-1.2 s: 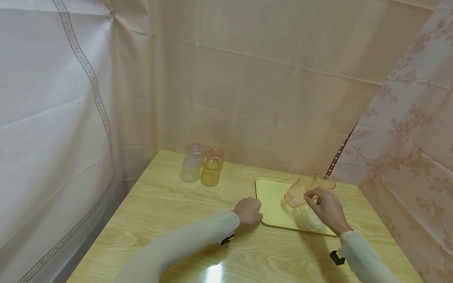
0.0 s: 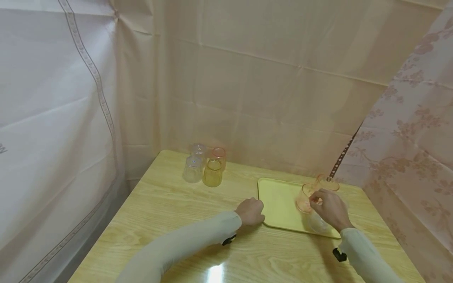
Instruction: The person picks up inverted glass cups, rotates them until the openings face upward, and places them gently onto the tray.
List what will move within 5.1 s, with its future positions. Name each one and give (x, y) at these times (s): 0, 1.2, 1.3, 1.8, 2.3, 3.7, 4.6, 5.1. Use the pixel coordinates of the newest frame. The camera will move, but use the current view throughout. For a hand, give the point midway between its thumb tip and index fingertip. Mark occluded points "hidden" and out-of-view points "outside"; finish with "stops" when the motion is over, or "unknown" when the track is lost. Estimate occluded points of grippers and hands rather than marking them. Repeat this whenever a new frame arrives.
left hand: (259, 216) (259, 216) (259, 216) (259, 215) (259, 217) (250, 204) (217, 170) (214, 161)
right hand: (310, 201) (307, 196) (304, 197) (292, 204) (278, 218) (269, 226) stops

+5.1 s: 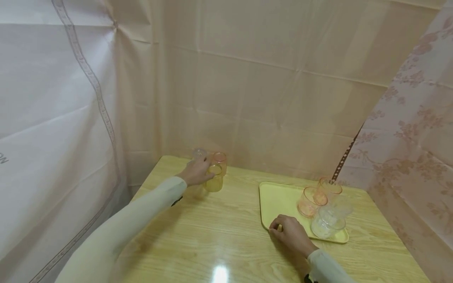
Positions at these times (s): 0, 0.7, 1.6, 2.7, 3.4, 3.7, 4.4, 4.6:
yellow glass cup: (214, 178) (215, 178) (215, 178) (223, 185) (229, 191) (233, 194) (240, 199) (242, 199)
left hand: (214, 166) (215, 172) (221, 168) (227, 176) (231, 180) (234, 184) (238, 190) (240, 194)
right hand: (270, 230) (271, 230) (270, 230) (271, 230) (270, 230) (271, 230) (265, 224) (264, 218)

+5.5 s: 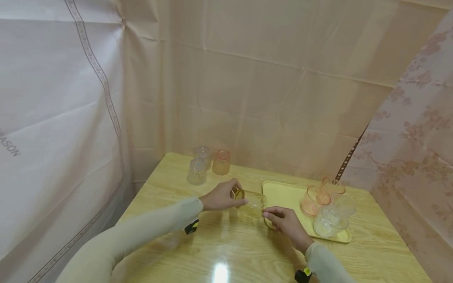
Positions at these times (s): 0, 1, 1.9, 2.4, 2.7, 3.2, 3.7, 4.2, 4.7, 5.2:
yellow glass cup: (250, 201) (266, 195) (281, 187) (288, 182) (291, 180) (296, 181) (296, 184) stops
left hand: (245, 196) (243, 207) (255, 220) (259, 219) (261, 220) stops
right hand: (264, 212) (277, 200) (290, 190) (296, 183) (298, 182) (302, 182) (303, 184) stops

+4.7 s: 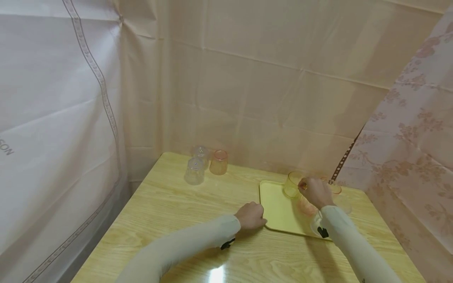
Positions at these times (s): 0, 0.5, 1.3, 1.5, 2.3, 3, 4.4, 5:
left hand: (262, 221) (261, 222) (262, 222) (261, 222) (262, 222) (255, 213) (206, 160) (200, 164)
right hand: (300, 187) (300, 188) (285, 200) (281, 205) (271, 225) stops

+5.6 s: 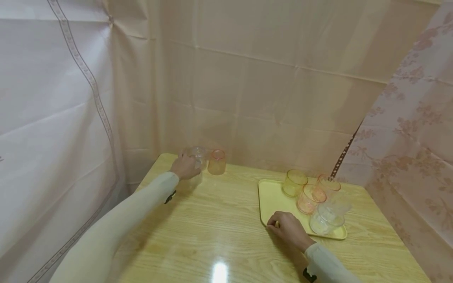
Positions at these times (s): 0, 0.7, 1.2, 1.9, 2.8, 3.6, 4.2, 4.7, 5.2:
clear glass cup: (195, 173) (195, 174) (197, 175) (205, 183) (220, 195) (234, 205) (244, 205) (247, 204) (254, 205)
left hand: (197, 165) (198, 169) (199, 170) (209, 172) (223, 188) (236, 196) (242, 198) (243, 199) (241, 204)
right hand: (268, 227) (268, 227) (268, 227) (268, 227) (268, 227) (266, 225) (260, 216) (261, 211) (266, 208)

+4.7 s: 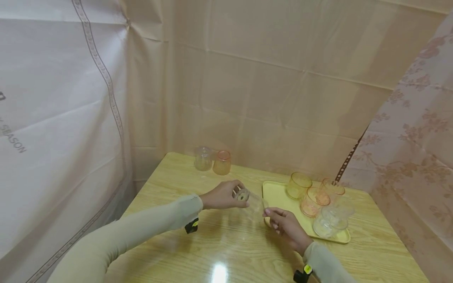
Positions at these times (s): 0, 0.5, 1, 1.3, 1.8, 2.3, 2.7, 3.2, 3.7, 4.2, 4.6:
clear glass cup: (251, 203) (258, 205) (266, 201) (271, 201) (277, 202) (281, 204) (288, 206) (292, 210) (296, 212) (299, 214) (300, 216)
left hand: (247, 198) (246, 203) (243, 208) (243, 212) (247, 216) (253, 220) (255, 222) (258, 221) (262, 220) (263, 221) unknown
right hand: (265, 211) (270, 208) (277, 205) (281, 205) (285, 206) (291, 208) (297, 209) (302, 211) (306, 214) (307, 218) (306, 220)

